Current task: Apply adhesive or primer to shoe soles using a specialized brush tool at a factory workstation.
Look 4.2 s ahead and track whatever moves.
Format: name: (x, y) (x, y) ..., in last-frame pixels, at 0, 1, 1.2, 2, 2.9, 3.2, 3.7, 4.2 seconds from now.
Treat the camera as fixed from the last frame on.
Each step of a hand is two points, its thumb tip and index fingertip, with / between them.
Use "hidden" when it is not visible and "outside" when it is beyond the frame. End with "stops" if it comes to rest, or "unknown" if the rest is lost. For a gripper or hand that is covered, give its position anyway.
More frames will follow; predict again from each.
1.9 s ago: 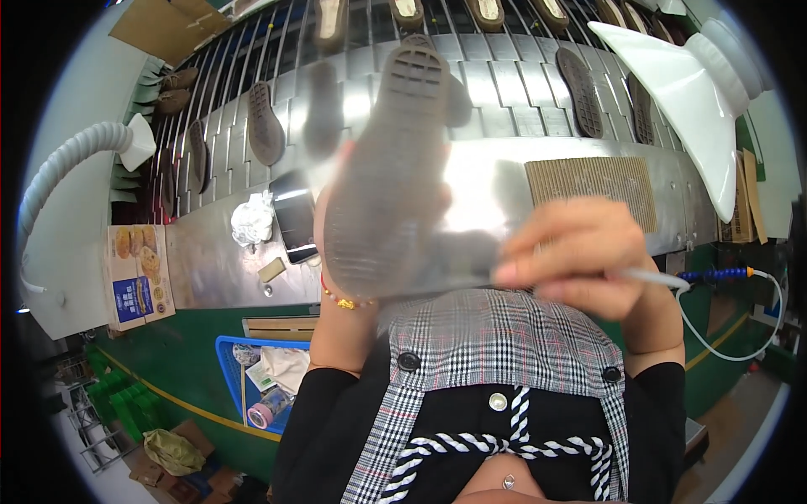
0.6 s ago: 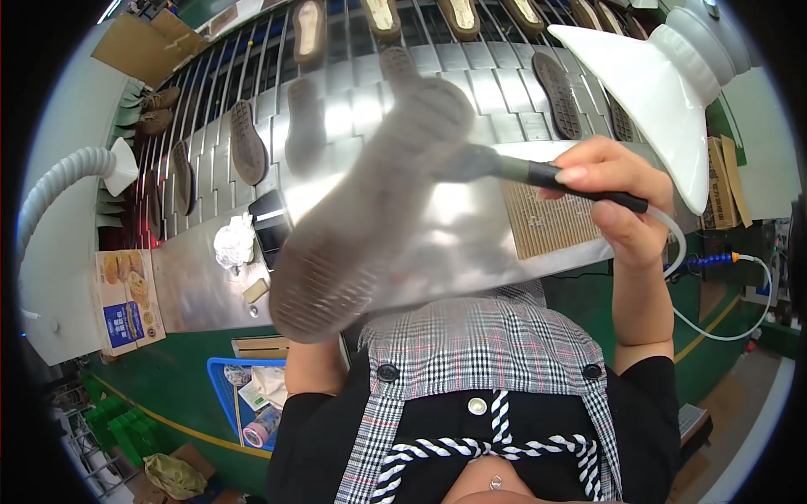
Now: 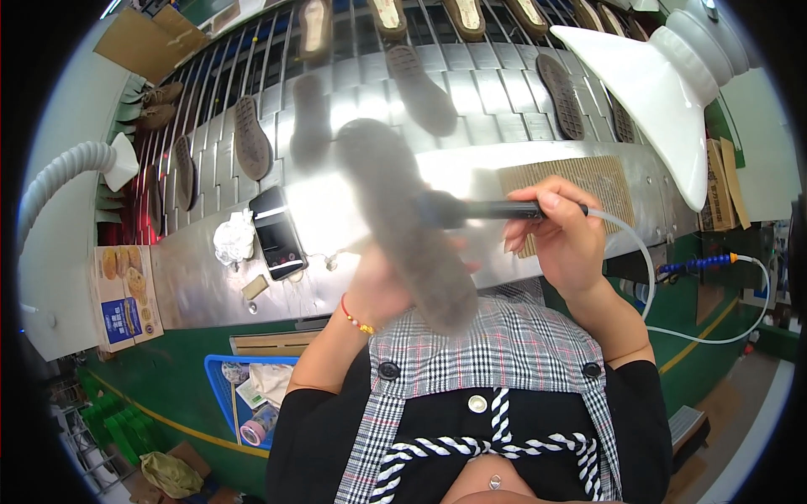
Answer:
black glue brush with feed tube: (504, 209) (445, 304) (439, 303) (431, 306) (492, 275) (508, 279) (531, 253) (552, 194)
brown rubber shoe sole: (406, 224) (321, 157) (307, 159) (290, 174) (378, 193) (396, 205) (403, 208) (409, 208)
left hand: (397, 209)/(442, 199) (309, 189)/(347, 134) (295, 190)/(327, 129) (237, 177)/(253, 115) (323, 148)/(409, 130) (329, 154)/(428, 144) (310, 179)/(394, 165) (308, 178)/(400, 166)
right hand: (545, 197)/(511, 200) (463, 315)/(452, 284) (463, 320)/(447, 292) (466, 327)/(442, 304) (528, 321)/(505, 305) (551, 309)/(524, 293) (571, 269)/(542, 250) (580, 234)/(560, 214)

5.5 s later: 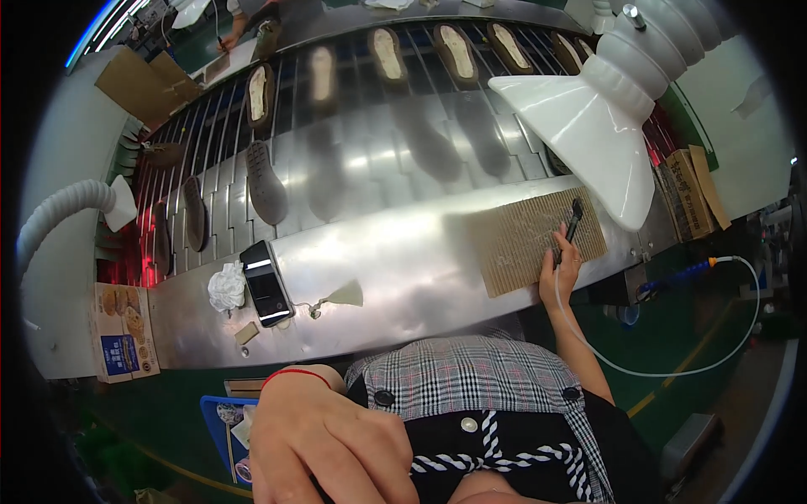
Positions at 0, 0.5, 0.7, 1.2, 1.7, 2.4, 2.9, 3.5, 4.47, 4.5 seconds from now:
black glue brush with feed tube: (570, 229) (579, 232) (575, 232) (568, 232) (549, 245) (363, 358) (369, 346) (362, 368) (380, 318) (381, 324)
brown rubber shoe sole: (427, 139) (427, 139) (427, 139) (431, 143) (387, 221) (299, 219) (270, 222) (258, 227) (301, 228) (300, 229)
left hand: outside (256, 472)/(339, 495) (462, 202)/(475, 180) (431, 139)/(415, 134) (358, 213)/(398, 190) (321, 262)/(327, 205) (305, 268)/(292, 205) (253, 269)/(275, 203) (266, 229)/(301, 185) (270, 227)/(308, 183)
right hand: (549, 254)/(556, 234) (556, 257)/(563, 238) (553, 257)/(560, 238) (548, 261)/(554, 241) (546, 255)/(550, 234) (389, 366)/(355, 352) (382, 363)/(355, 338) (394, 386)/(361, 373) (412, 363)/(377, 350) (414, 351)/(378, 335)

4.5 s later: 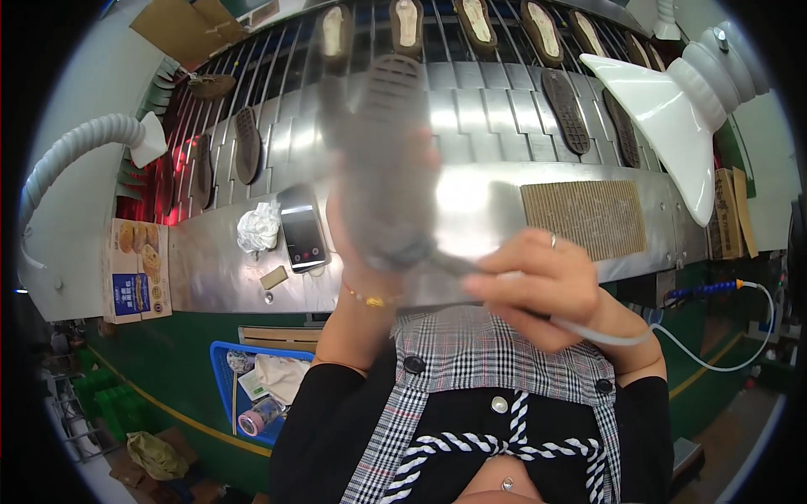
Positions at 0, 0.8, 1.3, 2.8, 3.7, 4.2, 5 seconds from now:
black glue brush with feed tube: (473, 271) (523, 294) (548, 252) (524, 229) (467, 271) (458, 293) (485, 319)
brown rubber shoe sole: (386, 164) (420, 188) (430, 192) (450, 218) (318, 145) (342, 154) (407, 177)
left hand: (344, 158)/(395, 120) (353, 149)/(428, 139) (345, 155)/(432, 147) (433, 222)/(477, 221) (305, 179)/(359, 120) (318, 171)/(357, 131) (354, 155)/(437, 143)
right hand: (497, 304)/(475, 281) (560, 320)/(537, 306) (580, 284)/(563, 267) (563, 233)/(538, 218) (480, 298)/(468, 262) (479, 316)/(456, 294) (516, 348)/(499, 338)

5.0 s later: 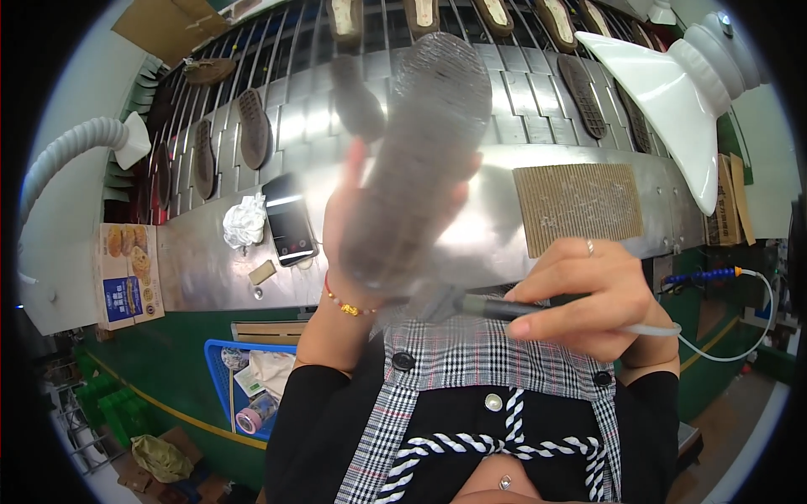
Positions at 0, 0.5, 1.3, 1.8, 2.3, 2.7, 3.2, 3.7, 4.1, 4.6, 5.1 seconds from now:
black glue brush with feed tube: (507, 310) (542, 256) (542, 213) (466, 313) (481, 285) (498, 299) (504, 273) (507, 260) (507, 252) (504, 291) (501, 328)
brown rubber shoe sole: (416, 161) (436, 184) (431, 167) (365, 123) (345, 141) (366, 150) (398, 156) (407, 151) (392, 148) (374, 144) (387, 146)
left hand: (356, 140)/(445, 125) (344, 162)/(435, 158) (343, 161)/(439, 150) (290, 165)/(383, 119) (277, 172)/(356, 124) (293, 159)/(388, 132) (320, 151)/(418, 131) (353, 156)/(423, 143) (337, 153)/(419, 134) (317, 152)/(389, 120) (342, 143)/(410, 121)
right hand: (539, 338)/(523, 330) (573, 293)/(553, 275) (573, 237)/(554, 205) (477, 329)/(470, 308) (509, 310)/(490, 293) (530, 326)/(511, 314) (537, 306)/(519, 281) (515, 258)/(500, 253) (545, 228)/(518, 236) (532, 318)/(515, 302) (533, 340)/(510, 333)

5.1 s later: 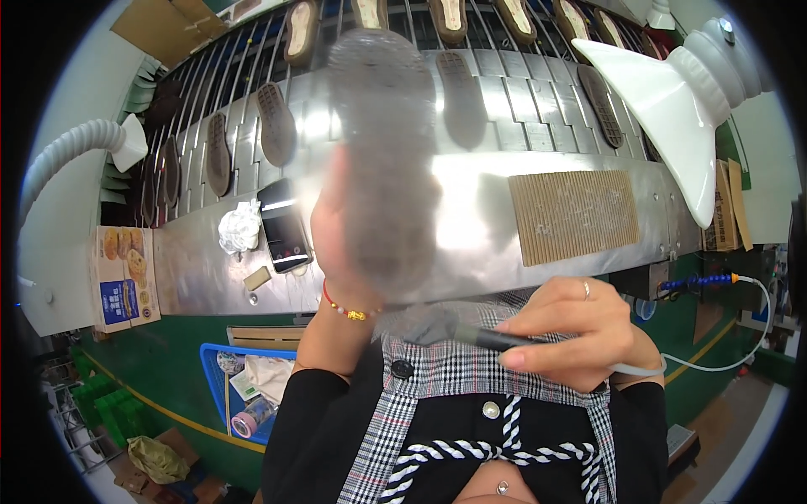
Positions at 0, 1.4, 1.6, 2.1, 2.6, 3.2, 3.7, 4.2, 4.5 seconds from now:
black glue brush with feed tube: (498, 341) (611, 227) (612, 225) (613, 227) (520, 219) (485, 280) (490, 291) (515, 288) (529, 296)
brown rubber shoe sole: (385, 164) (549, 157) (557, 92) (585, 110) stops
brown rubber shoe sole: (462, 100) (462, 100) (462, 100) (492, 95) (435, 157) (342, 160) (353, 160) (410, 177) (415, 194)
left hand: (339, 151)/(408, 130) (480, 143)/(506, 148) (499, 89)/(488, 85) (463, 100)/(475, 97) (420, 167)/(445, 122) (299, 176)/(327, 95) (295, 157)/(343, 94) (362, 147)/(426, 121) (365, 147)/(440, 128)
right hand: (530, 353)/(507, 348) (629, 237)/(623, 237) (632, 236)/(626, 234) (632, 236)/(624, 230) (531, 245)/(527, 216) (493, 326)/(486, 303) (505, 329)/(498, 314) (530, 321)/(517, 307) (548, 328)/(528, 320)

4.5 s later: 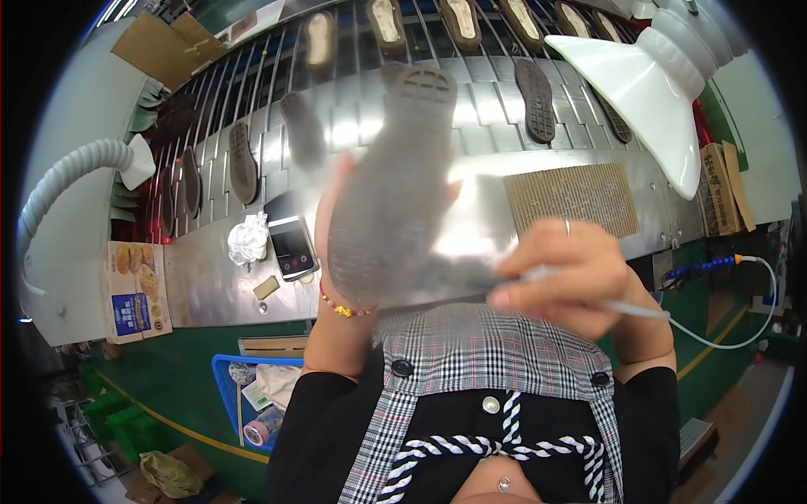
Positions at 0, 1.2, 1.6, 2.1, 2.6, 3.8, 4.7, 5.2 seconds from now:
black glue brush with feed tube: (504, 277) (560, 205) (526, 203) (505, 219) (481, 275) (485, 322) (544, 257) (553, 243)
brown rubber shoe sole: (393, 192) (381, 216) (421, 211) (421, 169) (381, 152) (385, 163) (445, 201) hidden
left hand: (346, 153)/(415, 130) (347, 197)/(399, 189) (410, 196)/(448, 195) (405, 166)/(439, 140) (359, 162)/(399, 128) (328, 146)/(389, 113) (357, 162)/(455, 152) unknown
right hand: (528, 310)/(503, 300) (597, 247)/(586, 220) (568, 223)/(544, 198) (529, 228)/(512, 207) (501, 291)/(490, 266) (521, 342)/(496, 333) (573, 293)/(556, 282) (590, 275)/(573, 259)

